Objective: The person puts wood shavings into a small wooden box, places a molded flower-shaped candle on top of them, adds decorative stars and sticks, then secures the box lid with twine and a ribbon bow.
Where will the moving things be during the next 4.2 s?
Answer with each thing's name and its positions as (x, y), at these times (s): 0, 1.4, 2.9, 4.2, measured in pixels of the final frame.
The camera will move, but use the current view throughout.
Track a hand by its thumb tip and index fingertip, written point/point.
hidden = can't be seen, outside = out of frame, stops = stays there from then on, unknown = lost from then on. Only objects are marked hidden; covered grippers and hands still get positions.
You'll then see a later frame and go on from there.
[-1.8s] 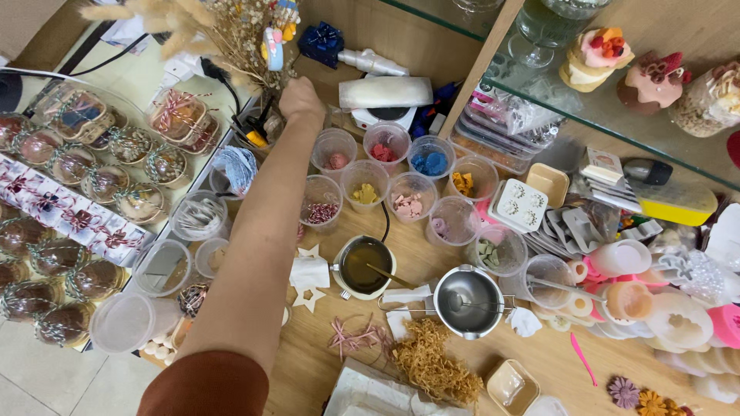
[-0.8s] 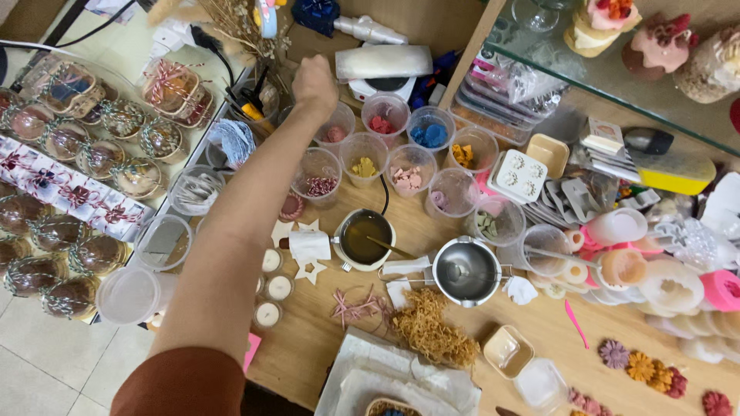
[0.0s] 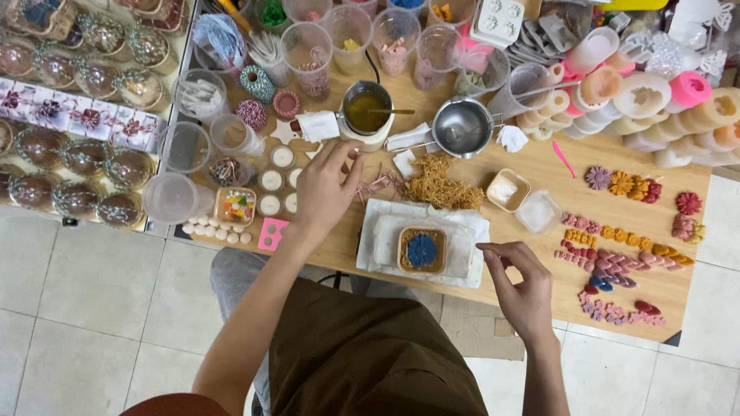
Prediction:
pink ribbon bow: (365, 188) (365, 184) (421, 253) (415, 254)
left hand: (358, 160)/(355, 148) (364, 188)/(364, 185) (395, 257)/(393, 247) (387, 268)/(384, 259)
right hand: (488, 254)/(483, 244) (513, 263)/(508, 253) (448, 276)/(452, 269) (444, 297)/(447, 285)

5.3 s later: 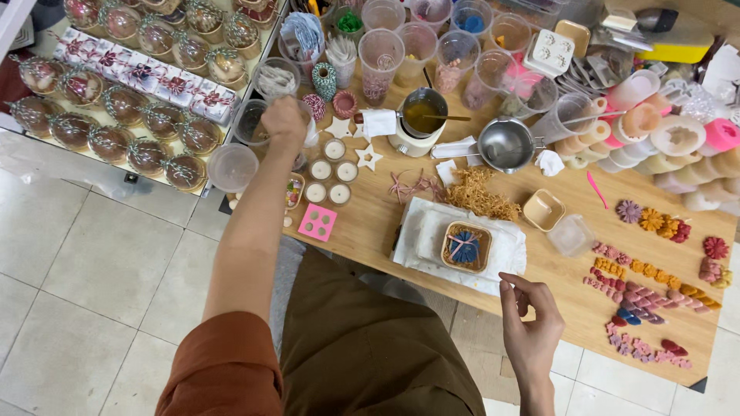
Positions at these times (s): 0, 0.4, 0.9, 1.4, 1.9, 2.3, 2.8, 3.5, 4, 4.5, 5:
clear plastic square lid: (571, 236) (571, 236) (571, 236) (571, 236) (571, 236) (571, 236) (571, 236) (579, 228) (621, 244) (499, 318) (507, 256)
small brown decorative stick: hidden hidden hidden (476, 289) (478, 262) (486, 262) hidden hidden hidden hidden hidden
left hand: (296, 112)/(291, 109) (299, 108)/(294, 105) (370, 197)/(369, 191) (467, 291)/(464, 286) (448, 275)/(450, 263) (444, 276)/(445, 265) (445, 273)/(445, 261) (450, 276)/(450, 264) (452, 280)/(455, 263) (496, 319)/(490, 290) (430, 254)/(425, 233)
right hand: (505, 285)/(506, 274) (512, 287)/(513, 278) (515, 302)/(519, 288) (489, 296)/(491, 289) (489, 265)/(493, 259) (495, 267)/(498, 260) (559, 243)/(601, 206) (570, 241)/(611, 206) (648, 256)/(654, 217) (492, 354)/(526, 306) (485, 284)/(518, 234)

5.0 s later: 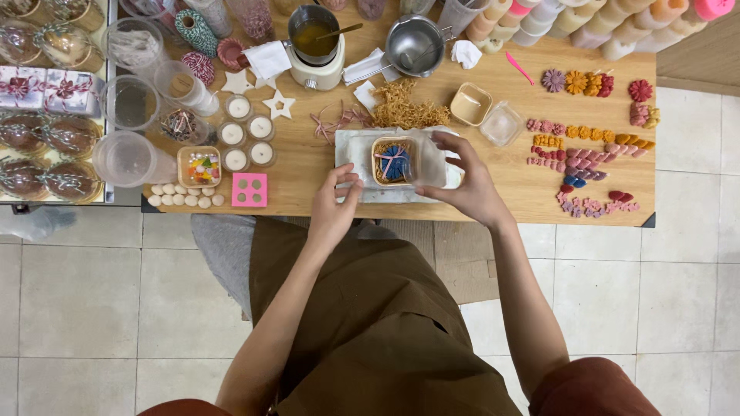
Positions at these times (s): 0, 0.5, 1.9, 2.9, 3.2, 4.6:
clear plastic square lid: (432, 159) (391, 156) (387, 158) (386, 156) (389, 154) (390, 135)
left hand: (362, 183)/(353, 165) (367, 169)/(370, 157) (367, 144)/(369, 149) (374, 179)/(364, 170) (370, 178)/(361, 169) (258, 21)/(244, 6)
right hand: (418, 193)/(436, 134) (396, 187)/(392, 132) (396, 188)/(389, 131) (397, 187)/(388, 131) (398, 189)/(392, 127) (468, 157)/(467, 139)

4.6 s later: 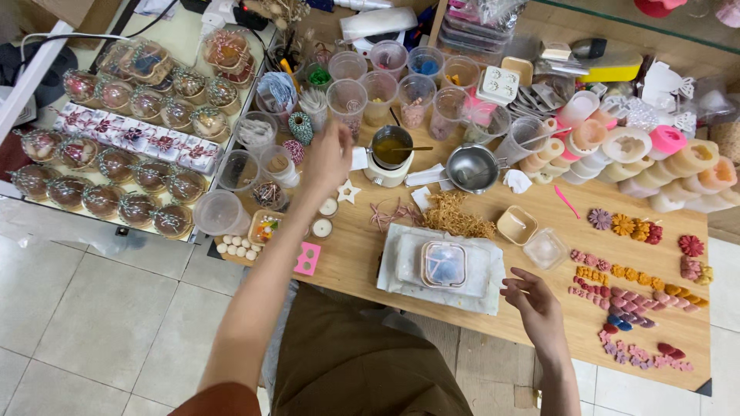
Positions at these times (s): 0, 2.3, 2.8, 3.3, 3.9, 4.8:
length of red and white twine: hidden hidden hidden hidden (403, 228) (531, 271)
right hand: (511, 289)/(511, 271) (438, 229)/(444, 195) (440, 230)/(451, 193) (374, 146)/(422, 76) (490, 233)/(507, 255) outside

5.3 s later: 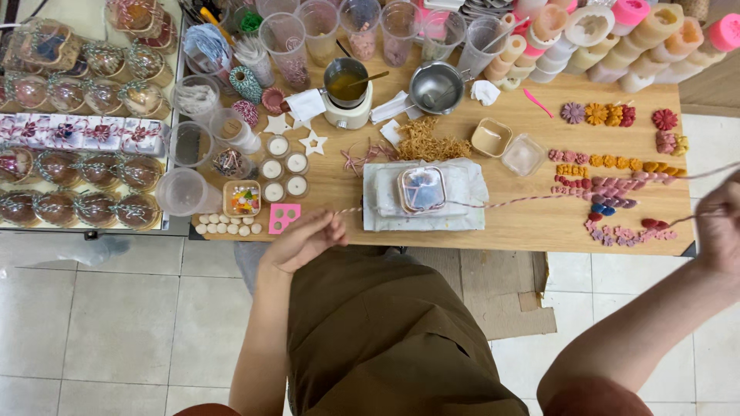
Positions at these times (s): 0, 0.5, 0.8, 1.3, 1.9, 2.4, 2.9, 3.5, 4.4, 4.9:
small wooden box with blue flower candle: (422, 191) (422, 191) (422, 191) (422, 191) (422, 191) (422, 191) (422, 191) (422, 191) (418, 194) (419, 209)
clear plastic square lid: (422, 188) (422, 188) (422, 188) (422, 188) (422, 188) (422, 188) (422, 188) (422, 188) (419, 191) (421, 208)
length of red and white twine: (555, 194) (536, 132) (549, 166) (560, 157) (533, 212) (474, 227) (421, 208) (421, 192) (423, 191) (425, 203)
left hand: (329, 213)/(330, 229) (468, 229)/(476, 243) (473, 252)/(480, 265) (424, 267)/(421, 281) (334, 253)/(328, 260) (378, 253)/(366, 253) (397, 205)/(389, 196) (384, 196)/(375, 178) (415, 197)/(414, 163) (420, 210)/(419, 200)
right hand: outside (619, 107)/(631, 134) (633, 120)/(642, 140) (652, 142)/(648, 171) (588, 191)/(605, 216) (496, 216)/(503, 225) (440, 199)/(451, 210) (438, 185)/(451, 196) (435, 195)/(442, 183) (447, 195)/(444, 181)

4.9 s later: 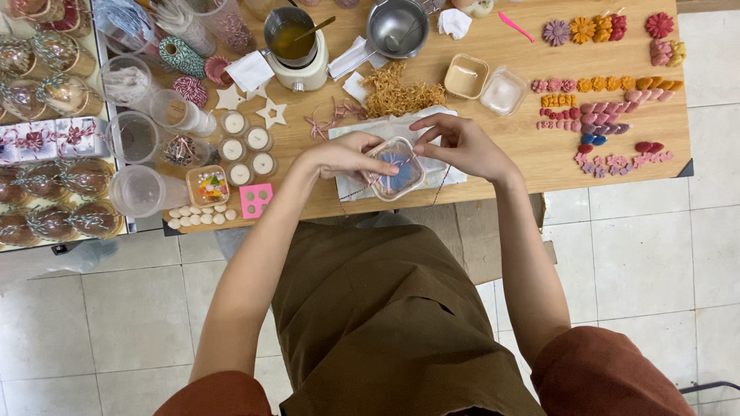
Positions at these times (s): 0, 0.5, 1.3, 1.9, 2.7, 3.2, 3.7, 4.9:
small wooden box with blue flower candle: (393, 170) (407, 183) (376, 152) (378, 146) (376, 164) (376, 172) (387, 183) (376, 151)
clear plastic square lid: (394, 169) (408, 182) (376, 151) (378, 143) (376, 163) (376, 170) (387, 182) (376, 150)
length of red and white twine: (399, 163) (412, 172) (382, 163) (381, 167) (373, 178) (377, 179) (388, 190) (390, 158)
left hand: (394, 172)/(394, 159) (408, 184)/(402, 164) (376, 149)/(361, 144) (376, 143)/(366, 134) (372, 161)/(368, 151) (376, 169)/(370, 159) (353, 166)/(379, 178) (367, 142)/(361, 135)
right hand: (420, 152)/(416, 136) (429, 158)/(423, 154) (404, 193)/(404, 187) (394, 213)/(399, 206) (403, 182)/(394, 178) (414, 143)/(388, 169) (404, 178)/(397, 165) (423, 134)/(416, 124)

